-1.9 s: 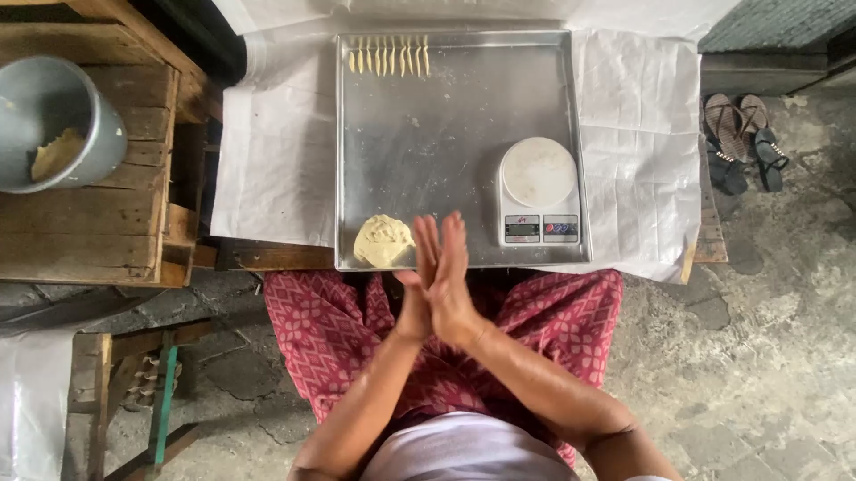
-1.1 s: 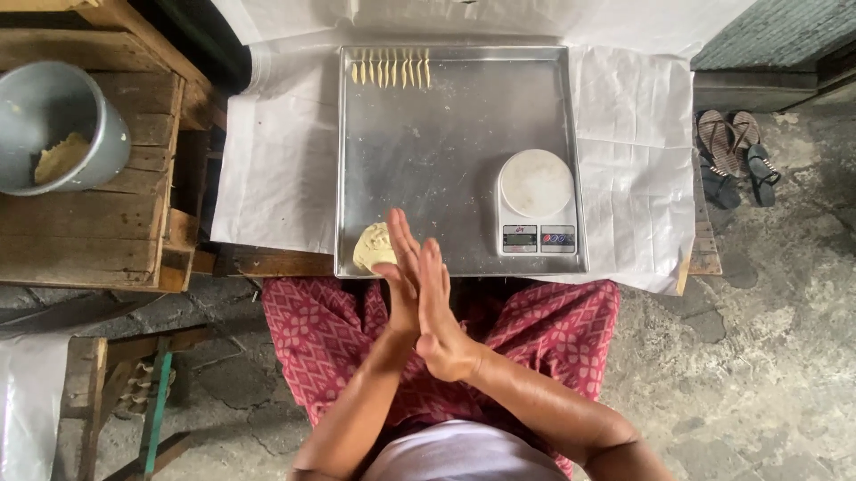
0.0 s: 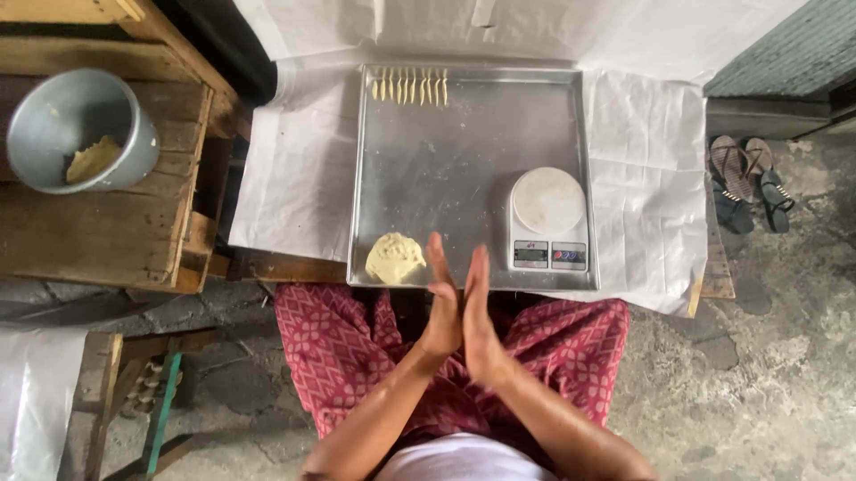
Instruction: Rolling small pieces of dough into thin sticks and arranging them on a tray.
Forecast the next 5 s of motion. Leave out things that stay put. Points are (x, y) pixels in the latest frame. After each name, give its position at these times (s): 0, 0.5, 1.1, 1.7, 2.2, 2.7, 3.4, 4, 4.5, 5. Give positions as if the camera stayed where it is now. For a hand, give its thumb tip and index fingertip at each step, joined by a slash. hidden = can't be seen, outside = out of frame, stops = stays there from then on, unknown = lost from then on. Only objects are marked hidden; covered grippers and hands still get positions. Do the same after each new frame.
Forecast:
thin dough stick: hidden hidden (460, 294) (458, 302) hidden hidden (444, 292) (446, 295) (448, 299) (437, 293)
left hand: (444, 283)/(439, 243) (422, 269)/(440, 230) (417, 268)/(457, 236) (457, 280)/(454, 236) (442, 278)/(444, 229) (419, 273)/(417, 225) (390, 252)/(450, 217) (392, 278)/(446, 210) (383, 292)/(429, 224) (377, 276)/(438, 215)
right hand: (466, 323)/(475, 270) (457, 360)/(462, 251) (477, 297)/(508, 226) (474, 308)/(494, 227) (453, 295)/(476, 237) (446, 339)/(458, 254) (494, 289)/(473, 222) (469, 309)/(485, 218) (459, 315)/(464, 228) (440, 328)/(464, 225)

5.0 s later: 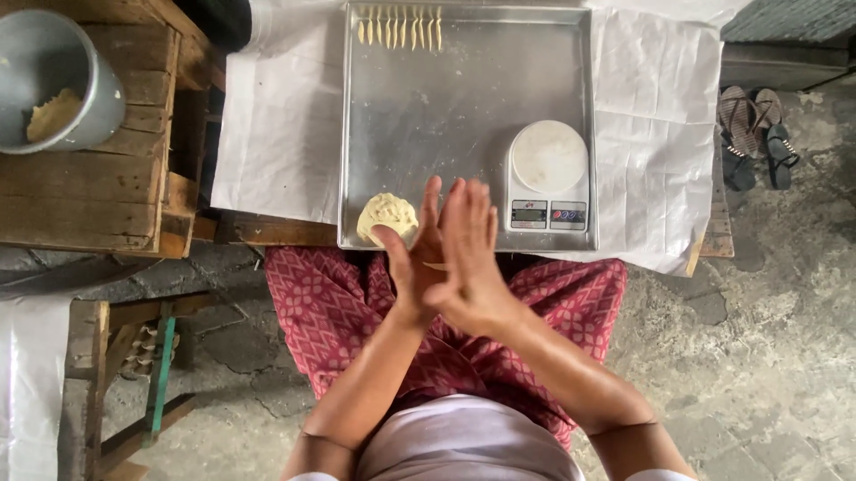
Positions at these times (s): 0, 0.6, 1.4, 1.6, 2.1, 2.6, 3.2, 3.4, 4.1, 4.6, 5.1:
thin dough stick: (435, 266) (440, 248) (448, 271) (439, 254) (437, 251) (457, 208) (459, 39) (453, 30) (451, 25) (460, 28) (460, 28)
large lump of yellow dough: (387, 218) (387, 218) (387, 218) (387, 218) (387, 218) (387, 218) (395, 213) (394, 208) (396, 209) (397, 208) (402, 204)
left hand: (369, 247)/(436, 180) (361, 225)/(432, 177) (370, 246)/(431, 187) (367, 233)/(440, 183) (377, 217)/(446, 186) (381, 215)/(418, 190) (422, 212)/(403, 195) (421, 210)/(402, 195) (423, 214)/(406, 199) (421, 210)/(403, 196) (410, 221)/(387, 189)
right hand: (438, 305)/(465, 193) (520, 236)/(507, 167) (503, 295)/(483, 186) (570, 261)/(520, 160) (450, 260)/(448, 247) (463, 224)/(464, 218) (460, 51)/(460, 53) (458, 41)/(457, 45) (456, 35)/(455, 42) (457, 91)/(455, 98) (419, 203)/(417, 199)

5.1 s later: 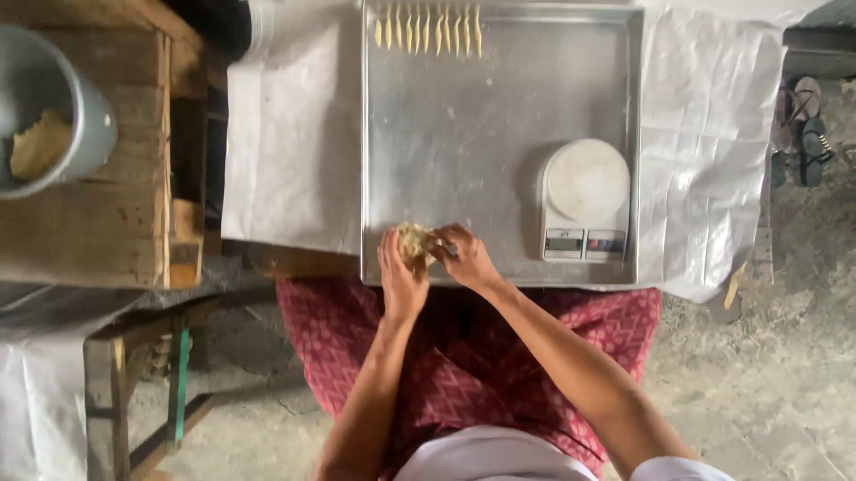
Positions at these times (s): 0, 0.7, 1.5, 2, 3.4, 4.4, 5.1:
small dough piece: hidden hidden hidden (447, 253) (467, 290) (480, 292) (594, 193)
large lump of yellow dough: (413, 243) (415, 256) (417, 249) (418, 253) (408, 264) stops
left hand: (422, 261)/(397, 230) (423, 259)/(407, 235) (422, 258)/(407, 237) (419, 255)/(404, 233) (461, 277)/(463, 277) (474, 292)/(468, 273) (438, 277)/(433, 265)
right hand: (432, 246)/(430, 240) (437, 244)/(434, 240) (435, 252)/(436, 250) (449, 252)/(450, 251) (476, 294)/(467, 286) (488, 284)/(484, 282) (589, 190)/(595, 179)

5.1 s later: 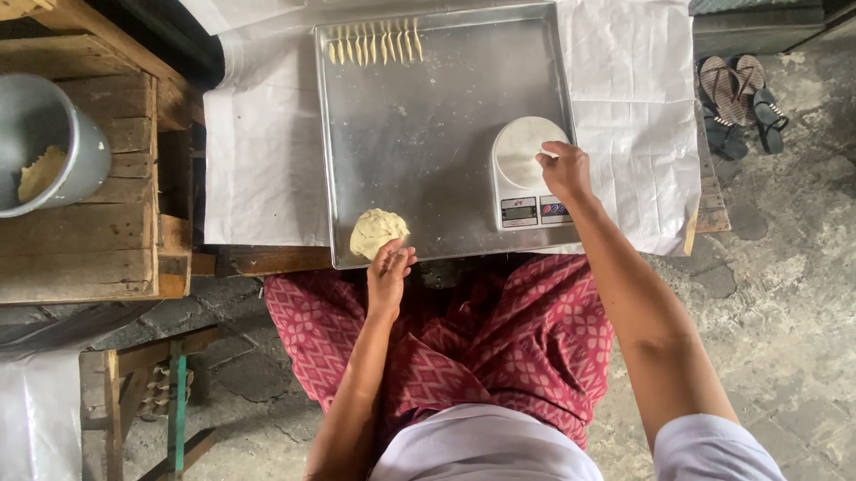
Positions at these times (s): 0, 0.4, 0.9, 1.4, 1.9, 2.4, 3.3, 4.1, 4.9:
small dough piece: (540, 158) (530, 153) (530, 153) (534, 163) (522, 159) (476, 208) (428, 257) (437, 271) (432, 267)
left hand: (405, 248)/(402, 241) (415, 254)/(411, 240) (412, 257)/(412, 247) (419, 268)/(416, 254) (423, 265)/(420, 254) (425, 261)/(424, 250) (426, 269)/(426, 240) (435, 268)/(432, 265) (434, 266)/(434, 269)
right hand: (538, 158)/(542, 148) (476, 241)/(471, 231) (475, 243)/(472, 236) (533, 165)/(543, 158) (518, 164)/(523, 151) (483, 208)/(478, 200) (440, 270)/(433, 271) (440, 275)/(435, 271) (444, 270)/(436, 265)

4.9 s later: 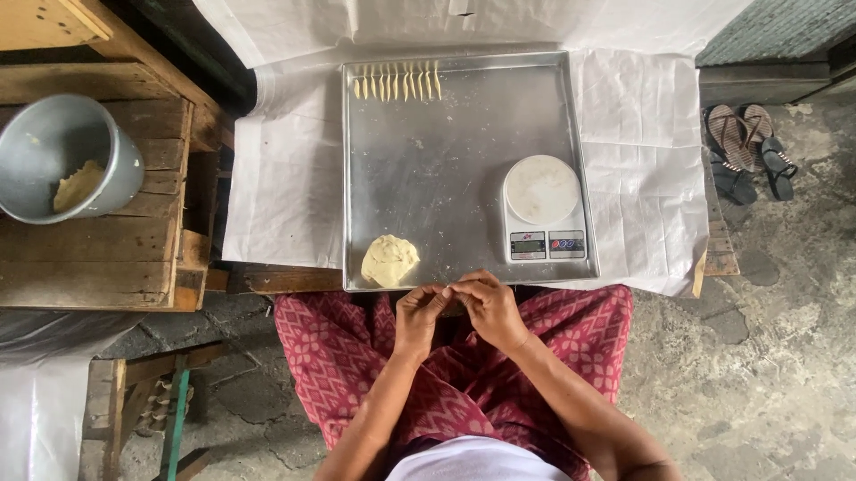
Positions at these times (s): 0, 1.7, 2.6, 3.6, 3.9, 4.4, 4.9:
left hand: (448, 289)/(448, 292) (401, 279)/(415, 229) (378, 270)/(434, 223) (405, 301)/(413, 245) (404, 297)/(415, 240) (400, 293)/(421, 246) (398, 313)/(407, 241)
right hand: (459, 293)/(451, 288) (458, 278)/(457, 237) (490, 265)/(476, 209) (447, 277)/(474, 234) (436, 295)/(477, 233) (402, 309)/(459, 224) (441, 339)/(436, 248)

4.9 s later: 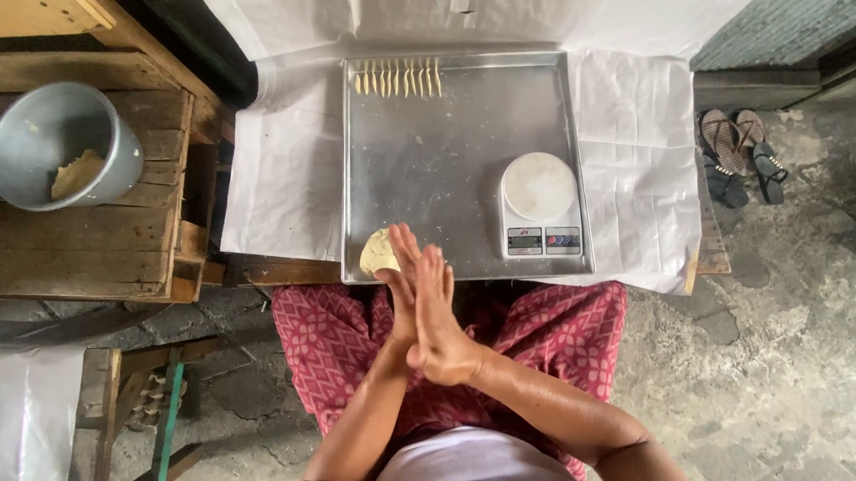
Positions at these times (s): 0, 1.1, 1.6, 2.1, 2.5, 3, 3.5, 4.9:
small dough piece: hidden hidden hidden hidden (429, 274) (439, 277) (431, 277) (444, 257)
left hand: (396, 304)/(405, 232) (377, 262)/(393, 221) (386, 285)/(397, 229) (372, 258)/(420, 219) (361, 256)/(432, 211) (370, 270)/(417, 215) (363, 252)/(429, 211) (441, 256)/(445, 246)
right hand: (440, 329)/(436, 239) (444, 302)/(431, 225) (415, 360)/(408, 233) (448, 306)/(430, 220) (530, 279)/(497, 190) (480, 304)/(463, 214) (514, 265)/(494, 195) (467, 262)/(468, 282)

